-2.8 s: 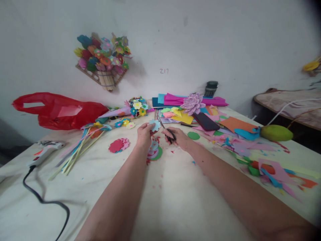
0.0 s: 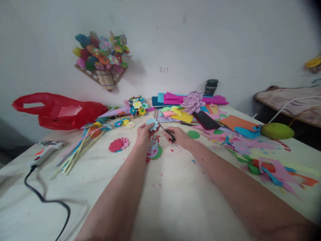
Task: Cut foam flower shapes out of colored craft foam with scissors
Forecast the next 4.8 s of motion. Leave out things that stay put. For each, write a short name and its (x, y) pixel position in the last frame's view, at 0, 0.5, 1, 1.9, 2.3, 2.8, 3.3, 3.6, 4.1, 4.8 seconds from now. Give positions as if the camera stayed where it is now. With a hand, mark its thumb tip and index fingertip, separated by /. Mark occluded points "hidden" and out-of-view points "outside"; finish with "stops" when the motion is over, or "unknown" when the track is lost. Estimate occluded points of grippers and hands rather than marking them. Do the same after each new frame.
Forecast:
black-handled scissors: (165, 130) (165, 130) (170, 129) (168, 138) stops
light blue foam flower: (152, 125) (151, 124) (152, 123) (163, 124) (168, 123) (176, 130) hidden hidden hidden hidden
orange foam flower: hidden hidden hidden hidden (156, 125) (150, 132) (152, 138) (157, 143) (158, 144) (154, 140)
left hand: (155, 123)/(153, 123) (155, 123)/(152, 123) (155, 122)/(154, 123) (167, 126)/(162, 129) (162, 122)/(157, 127) (157, 135)/(153, 134) (157, 143)/(157, 137) (163, 149)/(159, 141) (158, 142)/(156, 143) (156, 142)/(151, 145)
right hand: (163, 134)/(164, 136) (163, 135)/(162, 136) (165, 134)/(169, 132) (165, 124)/(168, 128) (171, 122)/(174, 126) (182, 129)/(181, 131) (175, 129)/(174, 129) (158, 139)/(162, 142) (158, 139)/(162, 142) (165, 134)/(164, 138)

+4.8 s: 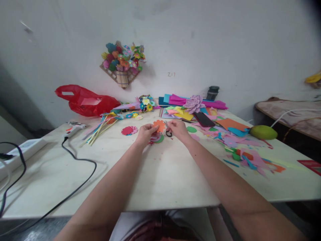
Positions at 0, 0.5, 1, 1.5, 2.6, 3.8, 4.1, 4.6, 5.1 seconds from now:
black-handled scissors: (170, 131) (168, 129) (173, 127) (174, 122) (171, 121) (164, 129) stops
orange foam flower: (159, 126) (155, 125) (156, 126) (158, 129) (159, 131) (152, 127) stops
right hand: (167, 124)/(166, 127) (172, 133)/(170, 130) (171, 128)/(170, 121) (169, 121)/(171, 125) (164, 125)/(167, 121) (162, 131)/(163, 136) stops

